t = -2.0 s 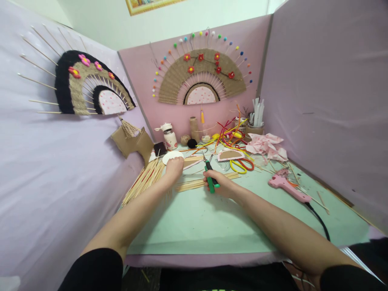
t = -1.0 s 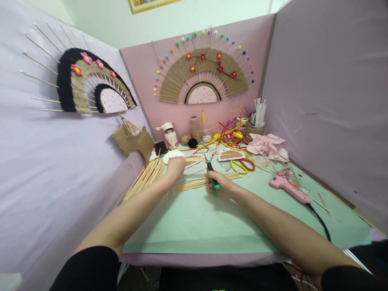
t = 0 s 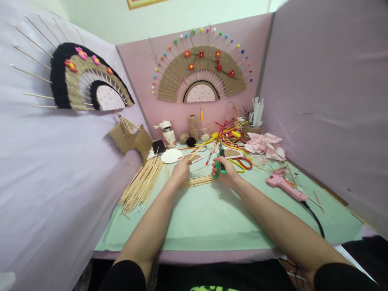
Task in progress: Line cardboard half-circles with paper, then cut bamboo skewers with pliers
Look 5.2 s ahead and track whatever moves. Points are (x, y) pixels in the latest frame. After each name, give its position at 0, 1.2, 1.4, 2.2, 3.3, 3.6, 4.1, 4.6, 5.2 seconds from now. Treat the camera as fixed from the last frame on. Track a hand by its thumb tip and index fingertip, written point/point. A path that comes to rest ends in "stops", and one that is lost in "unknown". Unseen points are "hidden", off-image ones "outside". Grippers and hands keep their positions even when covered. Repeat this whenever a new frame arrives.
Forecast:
green-handled pliers: (221, 159) (221, 158) (219, 159) (217, 160) (216, 161) (216, 161) (215, 161) (213, 164) (207, 174)
small bunch of bamboo skewers: (192, 160) (172, 150) (172, 152) (182, 149) (179, 154) (180, 154) (182, 154) (184, 154) (190, 150)
left hand: (189, 162)/(192, 162) (178, 153)/(180, 159) (181, 153)/(181, 157) (190, 159)/(191, 161) (191, 165)/(192, 166) (192, 166)/(193, 167) (192, 166)/(194, 166) (192, 167)/(194, 168) (179, 164)/(181, 164)
right hand: (214, 160)/(217, 161) (215, 159)/(217, 159) (214, 160)/(215, 159) (213, 161)/(213, 160) (212, 162)/(212, 161) (211, 162)/(211, 161) (211, 163)/(211, 162) (208, 165)/(208, 162) (199, 178)/(200, 172)

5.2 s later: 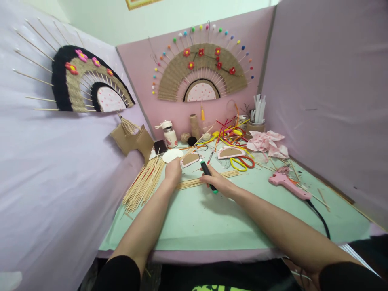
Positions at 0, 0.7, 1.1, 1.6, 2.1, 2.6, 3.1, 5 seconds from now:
green-handled pliers: (207, 173) (210, 168) (210, 169) (211, 173) (209, 176) (212, 171) (218, 162) (237, 151)
small bunch of bamboo skewers: (191, 149) (191, 154) (191, 155) (192, 158) (191, 162) (191, 157) (190, 152) (203, 142)
left hand: (180, 163)/(182, 163) (181, 157)/(181, 157) (181, 157)/(181, 157) (182, 159)/(182, 159) (180, 163)/(180, 162) (178, 162)/(179, 162) (184, 162)/(186, 162) (202, 150)/(203, 151)
right hand: (200, 177)/(201, 171) (203, 170)/(205, 169) (203, 171)/(206, 171) (204, 174)/(209, 175) (204, 177)/(208, 179) (205, 170)/(209, 172) (210, 162)/(215, 163) (232, 144)/(235, 149)

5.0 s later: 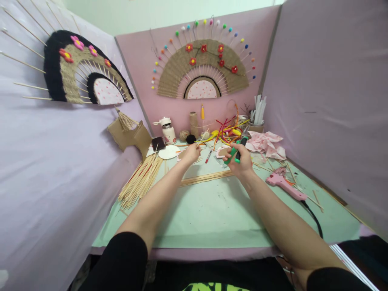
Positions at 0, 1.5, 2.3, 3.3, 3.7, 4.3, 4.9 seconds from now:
green-handled pliers: (236, 151) (232, 153) (225, 153) (222, 154) (219, 156) (216, 159) (213, 160)
single bamboo skewer: hidden hidden (186, 157) (185, 140) (183, 136) (185, 138) (192, 135)
left hand: (200, 149)/(201, 150) (184, 163)/(187, 163) (193, 156)/(194, 161) (192, 162)/(193, 166) (190, 162)/(193, 162) stops
right hand: (232, 144)/(234, 148) (227, 148)/(228, 150) (219, 152)/(221, 154) (216, 155)/(217, 156) (214, 156)/(215, 157) (211, 159)/(211, 159) (207, 163)/(208, 159)

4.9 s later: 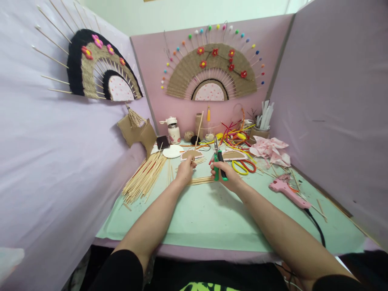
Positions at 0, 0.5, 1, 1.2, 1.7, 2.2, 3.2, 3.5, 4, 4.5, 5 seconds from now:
green-handled pliers: (218, 161) (213, 168) (214, 168) (214, 168) (214, 169) (222, 165) (224, 162) (224, 162) stops
single bamboo skewer: (198, 136) (197, 147) (195, 149) (195, 149) (196, 151) (198, 151) (193, 164) (193, 165) (209, 128) hidden hidden
left hand: (194, 164)/(196, 161) (186, 159)/(190, 153) (183, 157)/(188, 151) (183, 157)/(188, 151) (185, 158)/(189, 152) (188, 157)/(192, 153) (185, 167)/(186, 167) (183, 177)/(185, 177) (208, 141)/(209, 132) (197, 172)/(198, 174) (199, 178)/(197, 179)
right hand: (212, 164)/(213, 161) (206, 170)/(206, 168) (207, 167)/(210, 169) (207, 167)/(210, 170) (207, 168)/(211, 170) (214, 166)/(219, 167) (217, 159)/(219, 162) (216, 159)/(218, 162) (219, 157)/(221, 159) stops

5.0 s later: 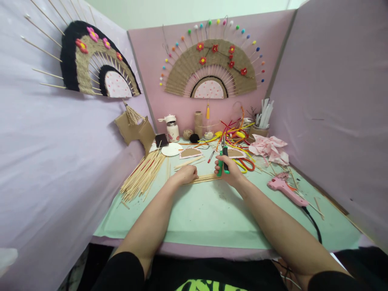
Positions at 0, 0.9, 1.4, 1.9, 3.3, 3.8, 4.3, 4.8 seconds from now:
green-handled pliers: (224, 158) (222, 158) (221, 159) (221, 160) (217, 161) (217, 161) (217, 161) (213, 165)
single bamboo skewer: (191, 164) (187, 141) (172, 134) (188, 137) (189, 139) (192, 137) (194, 136) (197, 134)
left hand: (198, 176)/(195, 177) (179, 153)/(182, 154) (189, 149)/(189, 149) (198, 160)/(198, 162) (193, 162)/(195, 157) unknown
right hand: (216, 156)/(219, 158) (215, 157)/(217, 159) (215, 158)/(216, 159) (214, 159)/(215, 160) (211, 161)/(212, 161) (211, 162)/(211, 161) (211, 162)/(212, 161) (206, 167)/(206, 162)

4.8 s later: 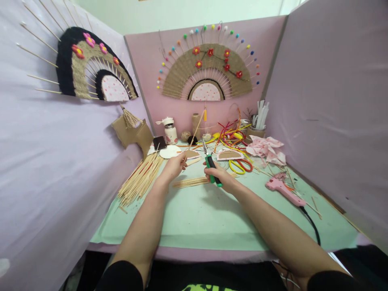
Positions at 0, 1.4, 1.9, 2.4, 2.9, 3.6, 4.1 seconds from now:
green-handled pliers: (211, 167) (208, 171) (208, 172) (208, 172) (208, 173) (218, 166) (223, 162)
single bamboo skewer: (195, 136) (183, 159) (183, 160) (184, 159) (183, 160) (194, 155) (192, 158)
left hand: (184, 165)/(189, 161) (172, 174)/(172, 171) (171, 175)/(172, 172) (171, 174)/(171, 171) (170, 174)/(171, 172) (187, 162)/(187, 158) (189, 172)/(190, 172)
right hand: (204, 169)/(204, 164) (204, 176)/(200, 170) (204, 176)/(200, 171) (204, 178)/(199, 171) (204, 178)/(200, 172) (211, 167)/(217, 166) (216, 159)/(219, 160)

